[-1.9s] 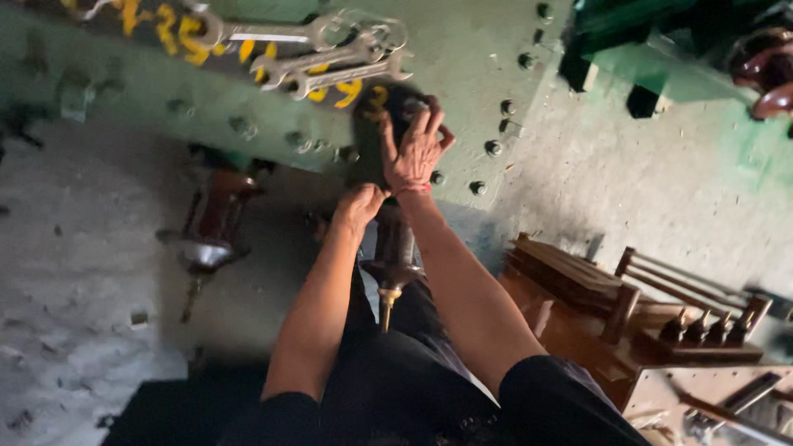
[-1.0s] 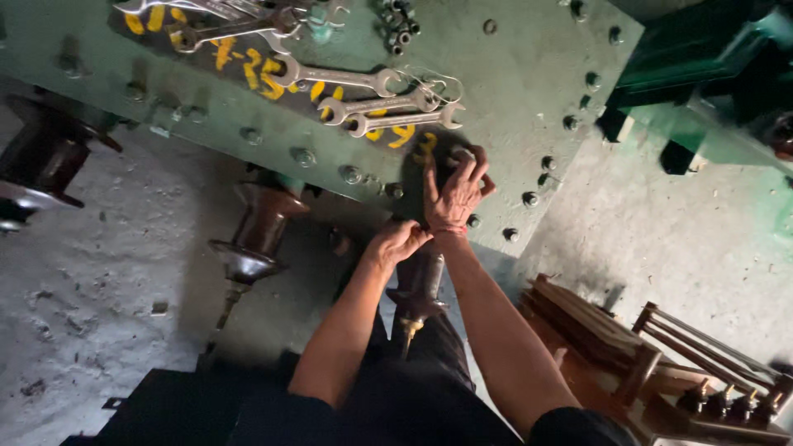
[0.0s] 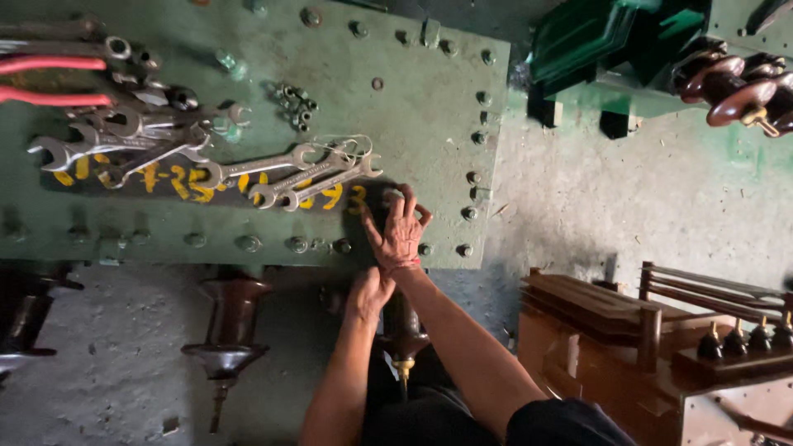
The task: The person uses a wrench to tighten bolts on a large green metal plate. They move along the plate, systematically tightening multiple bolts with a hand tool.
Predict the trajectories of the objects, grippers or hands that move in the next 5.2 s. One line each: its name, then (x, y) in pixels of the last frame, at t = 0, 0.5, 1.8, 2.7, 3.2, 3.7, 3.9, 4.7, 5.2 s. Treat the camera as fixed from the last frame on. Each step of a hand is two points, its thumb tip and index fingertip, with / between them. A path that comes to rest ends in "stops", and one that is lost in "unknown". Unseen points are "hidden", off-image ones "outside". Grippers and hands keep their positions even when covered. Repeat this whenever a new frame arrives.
left hand: (382, 254)/(396, 246) (384, 253)/(396, 243) (389, 245)/(398, 235) (386, 254)/(394, 241) (380, 249)/(392, 240) (379, 250)/(384, 234) (382, 249)/(391, 237) (378, 243)/(390, 234) (373, 241)/(381, 223)

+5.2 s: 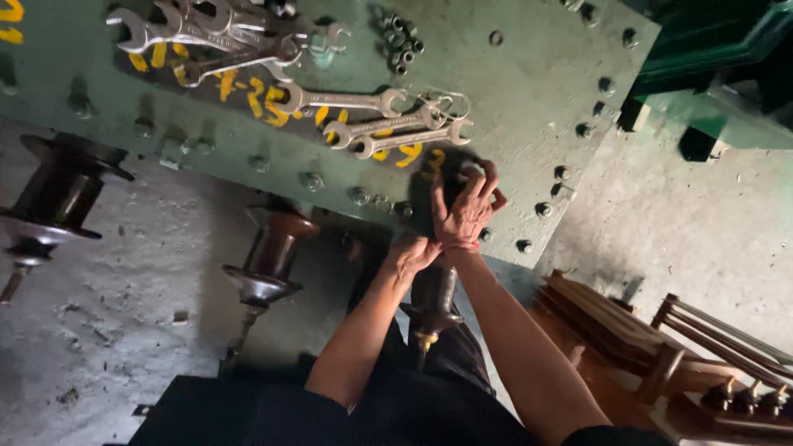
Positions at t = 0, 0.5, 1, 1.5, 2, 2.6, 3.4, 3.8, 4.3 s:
left hand: (429, 204)/(440, 185) (431, 203)/(445, 192) (384, 205)/(382, 194) (395, 210)/(396, 209) (387, 212)/(391, 214) (374, 220)/(374, 214) (392, 197)/(406, 185) stops
right hand: (434, 179)/(464, 164) (432, 173)/(462, 158) (459, 146)/(477, 139) (437, 63)/(436, 53) unknown

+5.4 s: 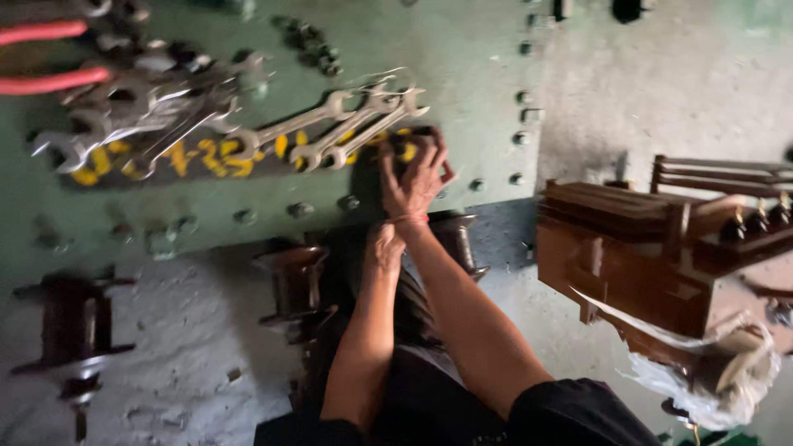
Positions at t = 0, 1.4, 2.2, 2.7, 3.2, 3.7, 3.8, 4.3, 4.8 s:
left hand: (383, 197)/(391, 178) (398, 187)/(398, 191) (406, 189)/(395, 187) (408, 187)/(400, 188) (413, 181)/(407, 182) (410, 189)/(396, 189) (406, 189)/(397, 191) (409, 172)/(409, 175) (404, 173)/(408, 169)
right hand: (382, 150)/(411, 135) (385, 173)/(406, 135) (347, 194)/(354, 156) (345, 193)/(351, 166) (344, 196)/(351, 177) (345, 190)/(353, 175) stops

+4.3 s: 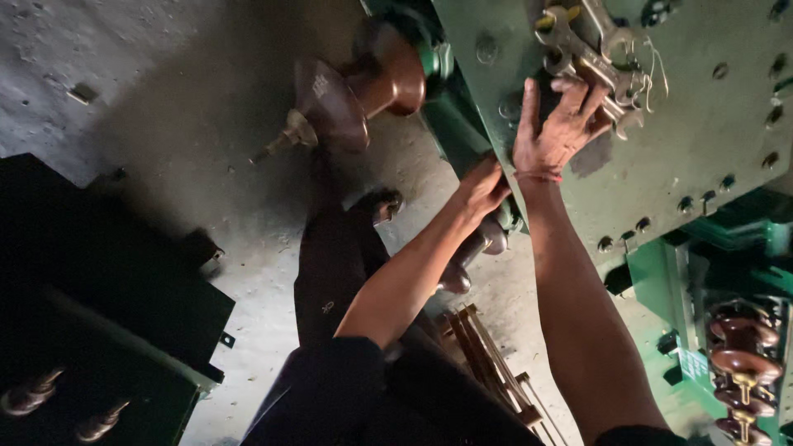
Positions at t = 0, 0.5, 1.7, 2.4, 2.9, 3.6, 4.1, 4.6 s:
left hand: (507, 167)/(505, 170) (503, 163)/(508, 165) (491, 170)/(494, 172) (496, 165)/(507, 170) (500, 168)/(504, 171) (477, 143)/(481, 134) (482, 133)/(474, 124) (461, 166)/(468, 165)
right hand: (527, 89)/(554, 94) (529, 92)/(557, 94) (530, 93)/(560, 89) (532, 97)/(564, 94) (532, 95)/(563, 93) (650, 42)/(679, 40) (715, 18)/(715, 18) (464, 186)/(485, 171)

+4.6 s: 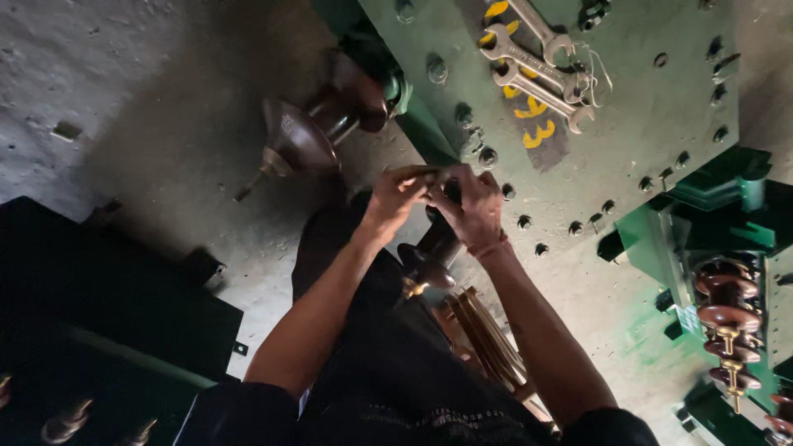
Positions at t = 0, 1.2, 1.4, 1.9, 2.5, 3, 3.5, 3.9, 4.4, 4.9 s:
left hand: (426, 172)/(434, 169) (443, 129)/(448, 110) (450, 125)/(449, 105) (458, 126)/(456, 109) (465, 128)/(461, 107) (468, 130)/(461, 105) (462, 124)/(459, 94) (469, 128)/(460, 92) (458, 126)/(453, 92) (466, 124)/(460, 99)
right hand: (430, 191)/(447, 176) (446, 44)/(469, 49) (446, 44)/(467, 52) (444, 44)/(466, 55) stops

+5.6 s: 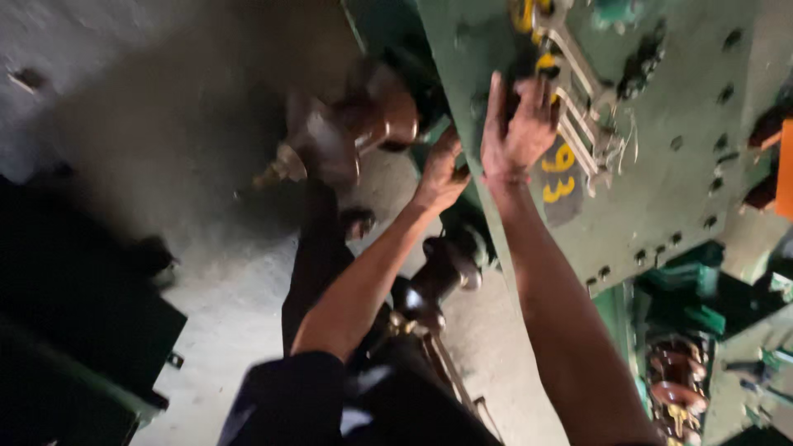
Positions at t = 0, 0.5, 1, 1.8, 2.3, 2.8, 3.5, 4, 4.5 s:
left hand: (488, 160)/(490, 123) (478, 148)/(477, 152) (477, 148)/(482, 155) (471, 157)/(474, 157) (457, 152)/(455, 154) (467, 162)/(470, 155) (455, 113)/(453, 97) (450, 144)/(453, 145) (452, 137)/(456, 135)
right hand: (499, 71)/(515, 89) (498, 69)/(515, 87) (498, 66)/(516, 83) (500, 67)/(516, 84) (503, 73)/(522, 85) (507, 71)/(527, 84) (654, 43)/(683, 37) (550, 128)/(564, 102) (474, 104)/(508, 94)

